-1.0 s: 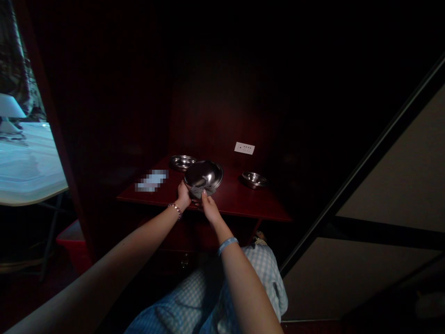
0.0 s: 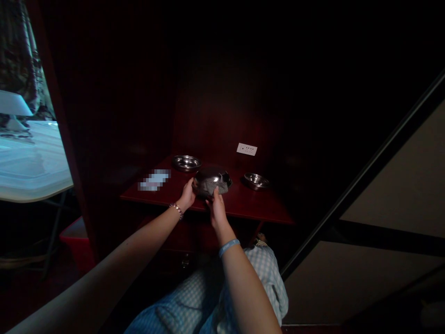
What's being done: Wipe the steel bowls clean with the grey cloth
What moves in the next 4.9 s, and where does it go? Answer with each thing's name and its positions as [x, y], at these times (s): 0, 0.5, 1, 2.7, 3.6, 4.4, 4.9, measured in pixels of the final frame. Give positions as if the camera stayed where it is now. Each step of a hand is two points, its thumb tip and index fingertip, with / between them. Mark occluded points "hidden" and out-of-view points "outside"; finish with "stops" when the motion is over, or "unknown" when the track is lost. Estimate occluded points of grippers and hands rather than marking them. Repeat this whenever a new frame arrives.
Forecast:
grey cloth: [214, 186] [225, 185] [236, 183] [202, 191] [218, 201] [222, 204] [224, 202]

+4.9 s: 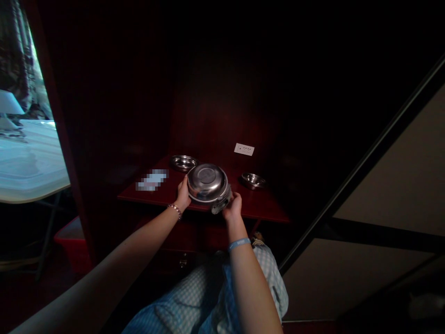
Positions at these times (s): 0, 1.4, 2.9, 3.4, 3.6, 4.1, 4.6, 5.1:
grey cloth: [222, 201] [224, 201] [208, 189] [223, 186] [228, 186] [230, 186] [223, 187] [221, 182]
left hand: [188, 174]/[192, 175] [186, 175]/[190, 175] [188, 176]/[192, 176] [193, 176]/[197, 176] [191, 176]/[197, 176] [194, 177]/[197, 177] [189, 177]/[192, 177] [196, 179]/[198, 178]
right hand: [232, 190]/[230, 190] [228, 192]/[227, 191] [212, 188]/[215, 185] [222, 182]/[219, 181] [227, 181]/[222, 181] [231, 183]/[224, 183] [221, 184]/[214, 184] [219, 180]/[216, 176]

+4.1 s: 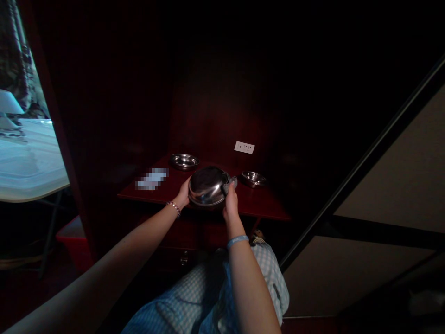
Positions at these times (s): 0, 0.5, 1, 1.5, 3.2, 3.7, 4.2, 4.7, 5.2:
steel bowl: [209, 186] [206, 182] [209, 176] [215, 175] hidden [213, 188] stops
grey cloth: [230, 185] [223, 186] [221, 180] [207, 190] [211, 189] [221, 185] [222, 186] [208, 188] [207, 196]
right hand: [231, 181]/[224, 181] [221, 182]/[214, 183] [219, 178]/[216, 175] [212, 191]/[211, 186] [212, 190]/[217, 183] [223, 190]/[225, 185] [221, 191]/[222, 185] [210, 193]/[209, 180] [206, 199]/[201, 193]

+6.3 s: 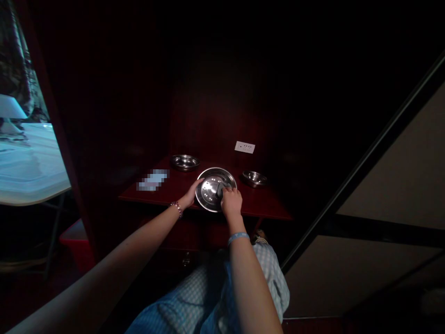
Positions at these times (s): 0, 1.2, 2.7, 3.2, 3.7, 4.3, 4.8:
steel bowl: [216, 189] [216, 187] [208, 180] [214, 191] [219, 193] stops
grey cloth: [223, 190] [208, 198] [216, 203] stops
left hand: [204, 177]/[207, 181] [203, 177]/[206, 181] [192, 175]/[197, 175] [200, 185]/[202, 186] [206, 188]/[203, 182] [205, 187]/[200, 180] [206, 186]/[205, 182]
right hand: [226, 194]/[223, 191] [212, 190]/[206, 193] [222, 195]/[217, 194] unknown

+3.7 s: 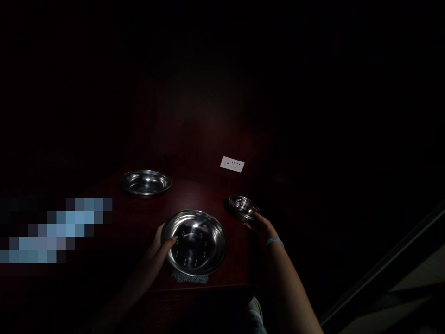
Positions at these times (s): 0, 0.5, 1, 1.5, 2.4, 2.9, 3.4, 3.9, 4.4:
steel bowl: [194, 242] [193, 243] [194, 243] [193, 252] [198, 251] [197, 252] [197, 251] [229, 224] [245, 210]
stack of steel bowls: [243, 208] [240, 212] hidden hidden [199, 240] [198, 242] [200, 241] [229, 218] [244, 206]
left hand: [173, 235]/[170, 220] [171, 234]/[164, 217] [172, 233]/[172, 221] [165, 226]/[174, 220] [173, 232]/[176, 222] [173, 233]/[177, 221] [173, 231]/[178, 219] [178, 237]/[181, 224] [180, 241]/[184, 228]

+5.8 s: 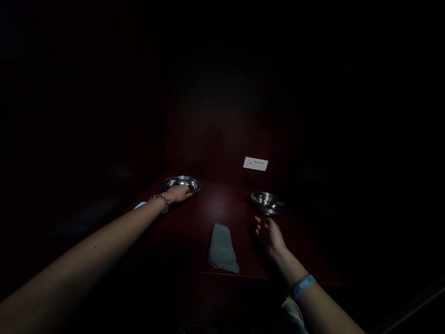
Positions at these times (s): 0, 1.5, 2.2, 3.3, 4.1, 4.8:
grey cloth: [222, 249] [222, 249] [217, 242] [217, 232] [217, 233] [220, 240]
steel bowl: [182, 184] [225, 215] [198, 201] [210, 214] [216, 224] [217, 223]
left hand: [193, 193]/[190, 196] [207, 252]/[208, 224] [190, 217]/[193, 213] [196, 214]/[199, 214] [199, 216]/[202, 215] [200, 216]/[203, 217]

